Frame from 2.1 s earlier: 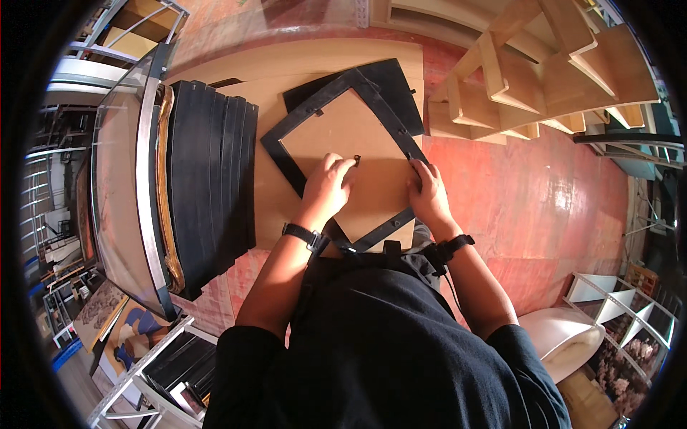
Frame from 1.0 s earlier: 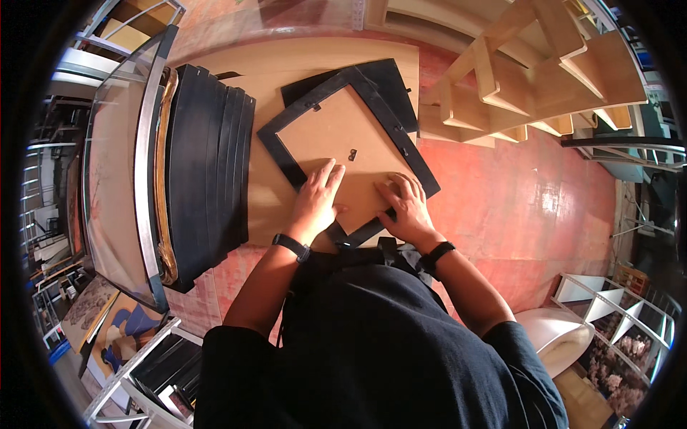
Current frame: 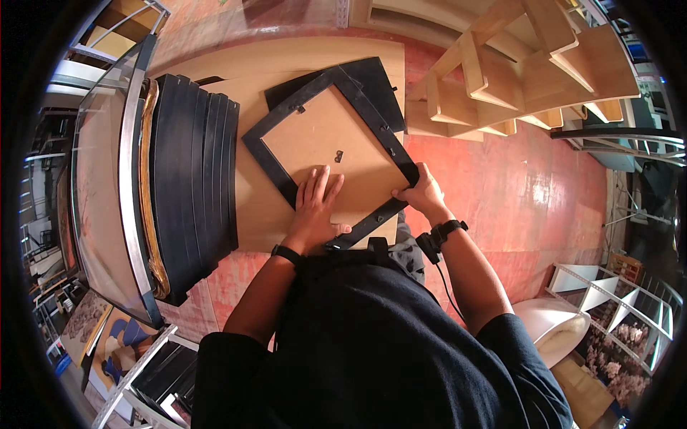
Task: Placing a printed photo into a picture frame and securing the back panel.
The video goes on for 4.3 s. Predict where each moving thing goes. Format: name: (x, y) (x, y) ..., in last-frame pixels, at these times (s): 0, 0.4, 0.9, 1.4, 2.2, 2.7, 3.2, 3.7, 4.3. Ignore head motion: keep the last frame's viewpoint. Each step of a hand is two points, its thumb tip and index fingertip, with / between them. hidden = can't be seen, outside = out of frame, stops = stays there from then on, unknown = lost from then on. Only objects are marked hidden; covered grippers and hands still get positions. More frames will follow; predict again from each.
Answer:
black picture frame: (332, 154) (332, 154) (331, 155) (331, 156) (330, 159) (322, 159) (319, 164) (335, 172) (333, 178)
black back panel with stand: (353, 90) (353, 90) (353, 90) (353, 90) (353, 90) (353, 90) (349, 100) (402, 86) (465, 40)
left hand: (346, 231)/(342, 175) (347, 227)/(342, 175) (348, 225)/(342, 176) (348, 225)/(355, 180) (287, 207)/(271, 199) (300, 208)/(283, 195) (299, 209)/(281, 198) (307, 210)/(283, 194) (305, 215)/(276, 203)
right hand: (394, 194)/(411, 169) (400, 184)/(410, 168) (398, 185)/(413, 168) (392, 188)/(414, 165) (394, 166)/(405, 155) (396, 156)/(402, 156) (396, 123)/(404, 124) (470, 96)/(466, 97) (559, 87)/(552, 82)

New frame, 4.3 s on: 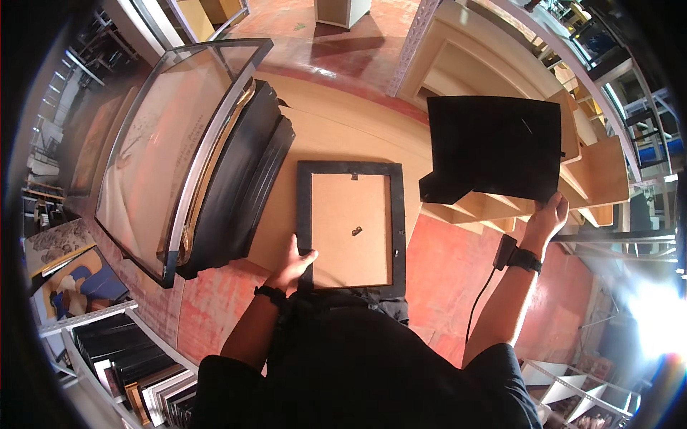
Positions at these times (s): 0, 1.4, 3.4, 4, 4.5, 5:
black back panel with stand: (495, 147) (396, 219) (348, 230) stops
left hand: (315, 252)/(292, 232) (349, 239)/(347, 215) (329, 257)/(316, 245) (325, 257)/(315, 247) (324, 263)/(316, 250) (331, 232)/(331, 199)
right hand: (559, 194)/(554, 190) (484, 175)/(483, 170) (379, 246)/(400, 216) (383, 248)/(401, 221) (378, 254)/(393, 226) (376, 233)/(390, 207)

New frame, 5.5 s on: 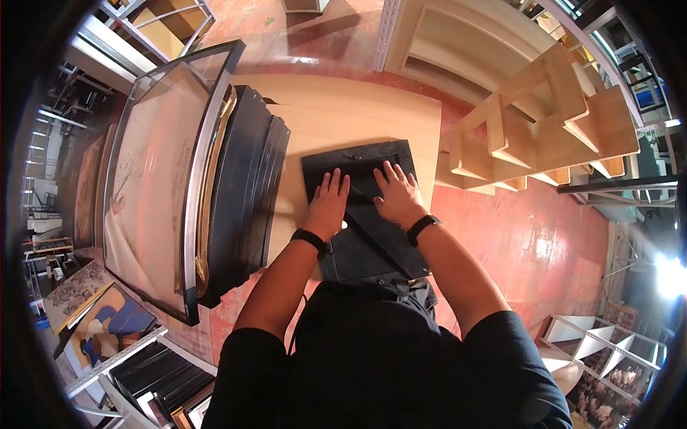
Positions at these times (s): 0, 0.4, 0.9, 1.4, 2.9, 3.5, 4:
black back panel with stand: (364, 213) (363, 214) (369, 216) (372, 219) (372, 220) (378, 232) (373, 221)
left hand: (338, 216)/(346, 175) (341, 226)/(347, 177) (341, 218)/(347, 172) (357, 255)/(366, 205) (355, 254)/(349, 232) (303, 261)/(305, 253) (324, 267)/(321, 252)
right hand: (378, 200)/(379, 169) (376, 201)/(377, 171) (421, 268)/(431, 234) (413, 275)/(426, 240) (420, 279)/(436, 241) (421, 276)/(419, 251) (419, 260)/(415, 245)

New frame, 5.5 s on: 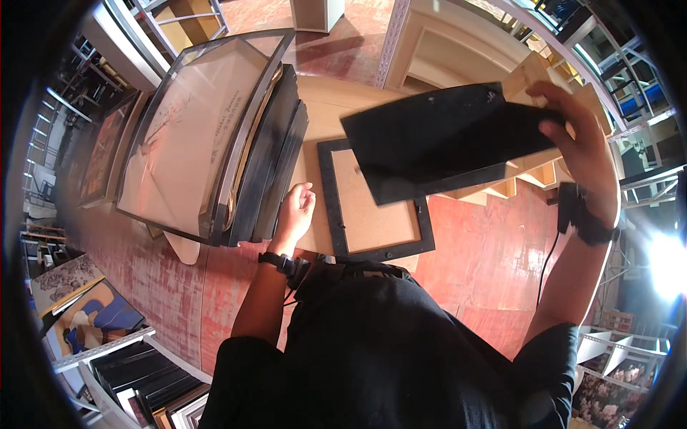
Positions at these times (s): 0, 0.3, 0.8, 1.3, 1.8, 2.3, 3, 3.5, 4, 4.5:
black back panel with stand: (429, 143) (415, 172) (375, 201) (376, 205) (376, 200) (373, 195) stops
left hand: (313, 195)/(309, 186) (350, 195)/(338, 171) (348, 218)/(341, 206) (355, 222)/(351, 219) (353, 216)/(338, 203) (351, 214)/(338, 209) (350, 215)/(335, 207) (353, 239)/(343, 219) (349, 249)/(343, 222) (341, 245)/(338, 226)
right hand: (544, 125)/(530, 88) (435, 104)/(413, 77) (393, 167)/(407, 124) (412, 239)/(426, 216) (410, 233)/(424, 211) (407, 230)/(420, 206) (407, 232)/(420, 209) (406, 235)/(425, 212) (405, 242)/(425, 203) (407, 244)/(423, 200)

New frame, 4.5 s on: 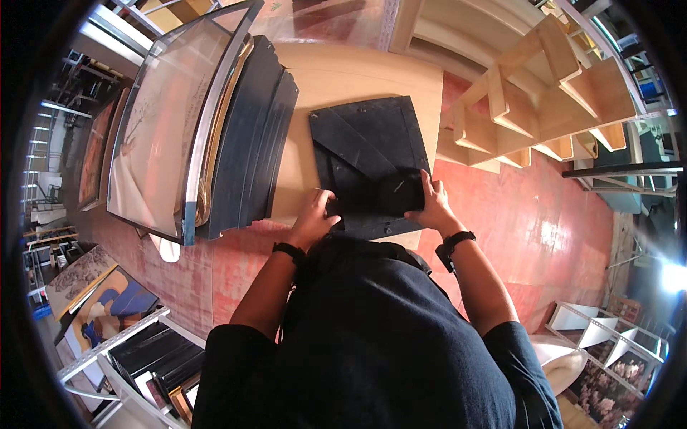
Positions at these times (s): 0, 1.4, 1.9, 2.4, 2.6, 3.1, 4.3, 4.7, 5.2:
left hand: (338, 221)/(333, 201) (346, 222)/(341, 191) (338, 217)/(342, 195) (339, 213)/(348, 200) (334, 210)/(344, 203) (344, 222)/(339, 205) (352, 224)/(345, 170) (347, 224)/(344, 172) (349, 228)/(344, 175)
right hand: (409, 218)/(426, 170) (392, 232)/(411, 188) (394, 189)/(396, 155) (402, 184)/(401, 146) (400, 185)/(400, 148) (394, 189)/(395, 155) (414, 205)/(427, 151) (376, 146)/(382, 117) (371, 152)/(376, 123)

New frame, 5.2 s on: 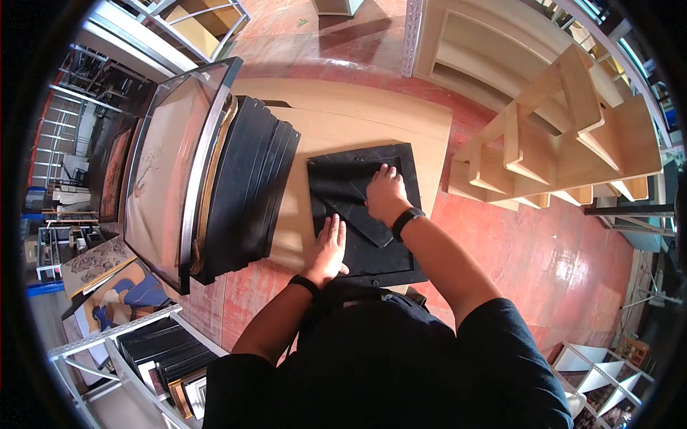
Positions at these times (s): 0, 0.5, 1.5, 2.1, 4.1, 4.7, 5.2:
left hand: (343, 271)/(342, 221) (344, 273)/(342, 224) (341, 266)/(340, 218) (336, 262)/(340, 218) (323, 253)/(321, 241) (323, 258)/(330, 243) (321, 262)/(326, 241)
right hand: (369, 201)/(378, 170) (343, 217)/(348, 177) (424, 221)/(424, 210) (417, 239)/(422, 223) (438, 297)/(441, 281) (441, 301)/(444, 287) (447, 303)/(448, 294)

